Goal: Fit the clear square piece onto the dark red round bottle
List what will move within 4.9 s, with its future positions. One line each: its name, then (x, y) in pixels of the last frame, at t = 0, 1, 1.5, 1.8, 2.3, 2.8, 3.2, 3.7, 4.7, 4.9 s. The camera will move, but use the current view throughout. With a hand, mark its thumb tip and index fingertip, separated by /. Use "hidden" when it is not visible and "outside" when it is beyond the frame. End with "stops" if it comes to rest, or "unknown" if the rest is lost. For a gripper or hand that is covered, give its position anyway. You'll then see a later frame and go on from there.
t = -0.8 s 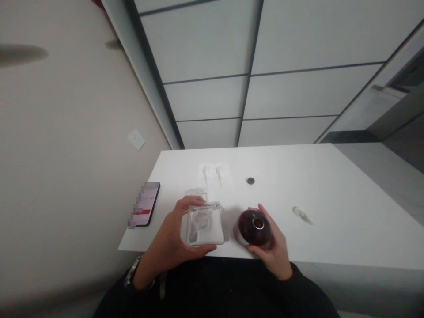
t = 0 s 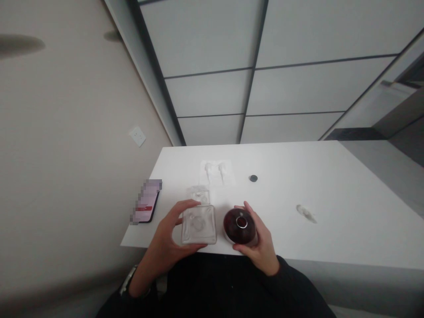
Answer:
clear square bottle: (199, 224) (207, 222) (208, 221) (207, 220) (207, 219) (209, 218) stops
left hand: (204, 240)/(195, 205) (212, 241)/(204, 201) (216, 239)/(210, 199) (215, 237)/(213, 197) (212, 237)/(219, 196) (212, 236)/(222, 196) (212, 236)/(224, 195) (214, 232)/(224, 196) stops
right hand: (229, 247)/(244, 201) (232, 247)/(246, 213) (230, 244)/(244, 212) stops

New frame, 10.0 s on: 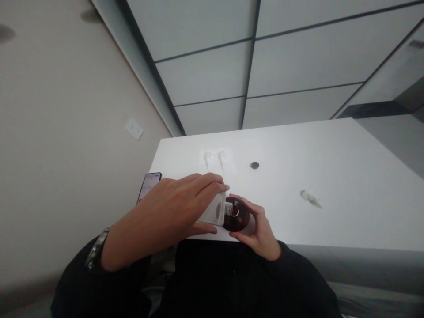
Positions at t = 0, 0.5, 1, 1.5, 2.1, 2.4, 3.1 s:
clear square bottle: (212, 209) (213, 209) (214, 209) (216, 208) (219, 209) (221, 210) (226, 210)
left hand: (211, 222)/(222, 192) (211, 223)/(222, 192) (212, 223)/(223, 192) (215, 221)/(226, 192) (214, 218)/(230, 192) (214, 220)/(228, 195) (217, 211)/(229, 195)

